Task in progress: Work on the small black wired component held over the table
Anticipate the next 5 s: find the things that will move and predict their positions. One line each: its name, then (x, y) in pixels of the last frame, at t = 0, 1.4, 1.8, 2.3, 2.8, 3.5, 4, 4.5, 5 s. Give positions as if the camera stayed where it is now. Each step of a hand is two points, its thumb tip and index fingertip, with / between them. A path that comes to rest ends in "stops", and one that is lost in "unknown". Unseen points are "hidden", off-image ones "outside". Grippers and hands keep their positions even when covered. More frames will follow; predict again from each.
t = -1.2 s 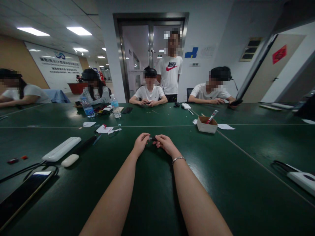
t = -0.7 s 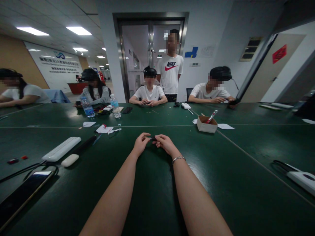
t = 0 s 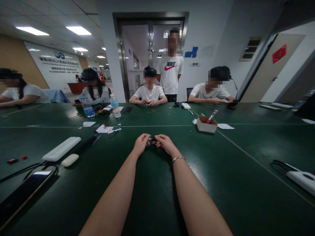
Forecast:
left hand: (149, 136)/(151, 136) (150, 137)/(151, 136) (151, 138)/(151, 136) (149, 136)/(151, 136) (150, 139)/(150, 135) (149, 135)/(149, 143) (150, 139)/(151, 136) (150, 140)/(151, 137) (149, 136)/(148, 145)

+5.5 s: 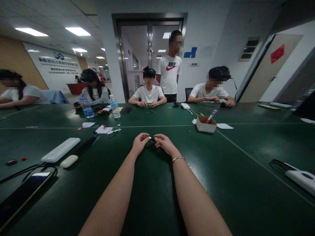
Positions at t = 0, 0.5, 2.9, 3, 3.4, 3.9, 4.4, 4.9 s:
left hand: (150, 138)/(149, 136) (148, 134)/(148, 145) unknown

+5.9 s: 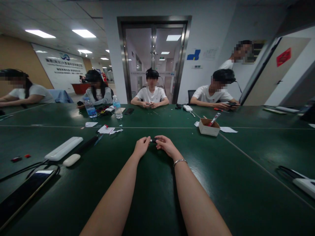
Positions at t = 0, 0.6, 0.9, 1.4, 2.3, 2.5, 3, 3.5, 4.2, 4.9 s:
left hand: (150, 137)/(150, 144) (150, 139)/(150, 135) (151, 140)/(152, 138) (149, 137)/(150, 144) (150, 138)/(150, 136) (152, 140)/(152, 138) (150, 137)/(150, 143) (149, 135)/(149, 142) (149, 136)/(149, 144) (149, 136)/(148, 146)

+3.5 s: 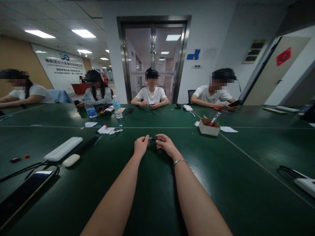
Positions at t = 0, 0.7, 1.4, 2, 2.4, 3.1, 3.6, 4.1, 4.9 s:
left hand: (149, 135)/(149, 142) (150, 136)/(150, 144) (149, 136)/(149, 146) (149, 136)/(149, 145) (151, 137)/(151, 143) (150, 138)/(150, 138) (153, 141)/(151, 138) (153, 140)/(151, 139) (152, 139)/(151, 137)

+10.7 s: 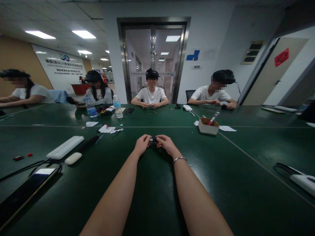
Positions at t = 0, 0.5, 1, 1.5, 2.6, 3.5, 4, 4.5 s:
small silver connector plug: (151, 139) (151, 139) (150, 139) (151, 139) (151, 138) (151, 139) (152, 139) (145, 136)
left hand: (151, 137)/(152, 138) (151, 138)/(152, 138) (149, 137)/(151, 137) (149, 139)/(151, 137) (152, 140)/(152, 138) (152, 138)/(151, 138) (152, 139)/(151, 138) (145, 135)/(145, 137)

